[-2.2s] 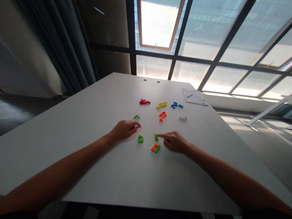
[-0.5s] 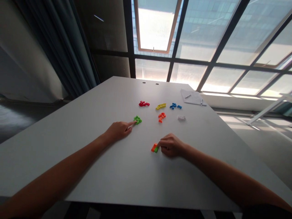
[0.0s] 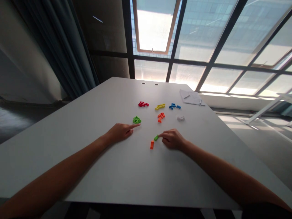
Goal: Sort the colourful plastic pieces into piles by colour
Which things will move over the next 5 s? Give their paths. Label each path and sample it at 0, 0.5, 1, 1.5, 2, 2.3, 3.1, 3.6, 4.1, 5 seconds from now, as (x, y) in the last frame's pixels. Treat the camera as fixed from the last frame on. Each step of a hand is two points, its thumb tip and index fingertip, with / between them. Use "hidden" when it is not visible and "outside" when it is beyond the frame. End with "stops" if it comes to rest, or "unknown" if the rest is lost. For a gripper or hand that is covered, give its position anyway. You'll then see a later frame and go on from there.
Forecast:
long green plastic piece: (156, 138) (151, 129) (144, 125) (141, 124) (141, 124) (141, 123) (142, 127) (142, 127) (142, 127) (140, 123)
orange plastic piece: (152, 145) (152, 145) (152, 144) (158, 132) (162, 120) stops
left hand: (132, 130)/(140, 125) (140, 137)/(147, 131) (139, 134)/(142, 129) (138, 133)/(141, 132) (138, 133)/(141, 131) (137, 132)/(140, 126) (137, 130)/(139, 128) (136, 131)/(140, 129) (137, 131)/(139, 131) (137, 130)/(140, 123)
right hand: (163, 138)/(157, 138) (162, 137)/(154, 127) (160, 148)/(152, 149) (163, 136)/(156, 135) (167, 128)/(164, 119) (167, 128)/(165, 121) stops

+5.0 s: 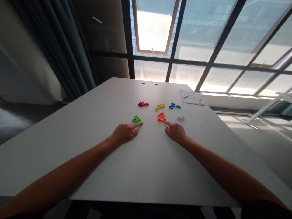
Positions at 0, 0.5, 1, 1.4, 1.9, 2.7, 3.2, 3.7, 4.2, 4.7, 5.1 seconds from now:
bunch of yellow plastic pieces: (160, 106) (160, 106) (160, 106) (160, 106) (160, 106) (160, 106) (156, 111) (155, 115) (153, 115) (133, 114) (131, 113)
bunch of orange plastic pieces: (161, 117) (161, 117) (161, 117) (161, 117) (161, 117) (161, 117) (161, 117) (161, 117) (160, 118) (134, 117) (133, 117)
bunch of green plastic pieces: (136, 119) (136, 119) (136, 119) (136, 119) (136, 119) (136, 119) (136, 119) (136, 119) (136, 119) (128, 121) (125, 113)
left hand: (137, 130)/(140, 123) (138, 132)/(142, 129) (145, 141)/(150, 135) (147, 155)/(152, 134) (147, 154)/(152, 134) (141, 103)/(137, 101) (159, 104)/(158, 104) (162, 104)/(160, 101) (154, 113)/(155, 111) (132, 130)/(136, 110) (132, 120)/(130, 106)
right hand: (167, 127)/(165, 122) (166, 128)/(163, 122) (161, 135)/(160, 135) (154, 159)/(154, 135) (153, 158)/(153, 135) (172, 105)/(174, 102) (158, 108)/(158, 105) (172, 111)/(172, 109) (156, 120)/(159, 110) (128, 122)/(131, 111) (148, 114)/(146, 110)

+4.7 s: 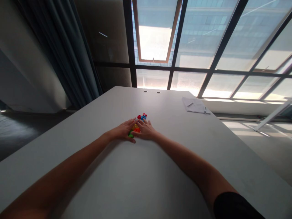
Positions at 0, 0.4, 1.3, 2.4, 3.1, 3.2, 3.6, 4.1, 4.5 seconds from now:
bunch of yellow plastic pieces: (136, 126) (134, 124) (128, 123) hidden (124, 121) stops
bunch of orange plastic pieces: (137, 130) (137, 129) hidden hidden (124, 128) stops
bunch of green plastic pieces: (131, 135) (128, 126) (123, 126) (114, 124) (116, 126) stops
left hand: (135, 142)/(139, 120) (135, 132)/(133, 116) (151, 132)/(148, 122) (140, 128)/(140, 121) (156, 155)/(156, 137) stops
right hand: (131, 134)/(134, 121) (151, 125)/(150, 120) (160, 130)/(159, 128) (170, 133)/(167, 133) (163, 153)/(164, 136) stops

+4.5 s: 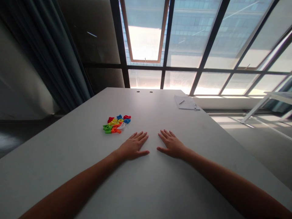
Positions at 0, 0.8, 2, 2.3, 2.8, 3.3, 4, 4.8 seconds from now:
red plastic piece: hidden hidden (156, 135) (166, 142) (166, 141) (170, 137) (166, 129) (148, 112)
bunch of white plastic pieces: (122, 126) hidden (142, 150) (154, 162) (155, 160) stops
bunch of orange plastic pieces: (116, 129) hidden (137, 150) (147, 165) (147, 159) stops
left hand: (150, 152)/(150, 136) (128, 122)/(123, 111) (150, 146)/(152, 133) (162, 156)/(162, 140) (160, 143)/(160, 135) (137, 135)/(139, 130) stops
right hand: (156, 149)/(157, 134) (162, 141)/(161, 143) (164, 138)/(160, 135) (170, 134)/(166, 134) (170, 136)/(166, 136) (173, 136)/(169, 138) (168, 135)/(164, 131) (152, 118)/(149, 113)

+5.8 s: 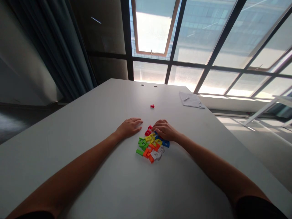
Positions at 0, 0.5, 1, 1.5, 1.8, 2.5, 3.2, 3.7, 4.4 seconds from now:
red plastic piece: (151, 128) (152, 112) (153, 108) stops
red plastic piece: (148, 133) (148, 133) (148, 133) (148, 133) (148, 128) (151, 105) stops
red plastic piece: (163, 136) (163, 136) (163, 136) (163, 136) (163, 136) (163, 136) (162, 136) (165, 121) (156, 106)
right hand: (155, 129)/(151, 132) (154, 115)/(152, 114) (158, 115)/(155, 115) (154, 132)/(148, 133) (151, 131)/(146, 132) (155, 116)/(153, 115) (167, 136)/(162, 138) (169, 125)/(163, 122) (163, 113)/(160, 108)

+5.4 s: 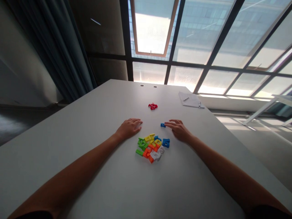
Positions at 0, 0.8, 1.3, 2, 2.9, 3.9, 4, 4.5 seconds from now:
blue plastic piece: (163, 125) (179, 107) stops
blue plastic piece: (167, 141) (167, 141) (167, 141) (177, 124) (180, 108) stops
blue plastic piece: (166, 145) (166, 145) (166, 145) (166, 145) (166, 145) (166, 145) (168, 139) (182, 117)
right hand: (173, 128)/(163, 125) (178, 114)/(178, 113) (174, 137)/(169, 134) (181, 128)/(177, 126) (182, 111)/(184, 106) (170, 144)/(166, 146) (172, 139)/(168, 140) (184, 118)/(183, 117)

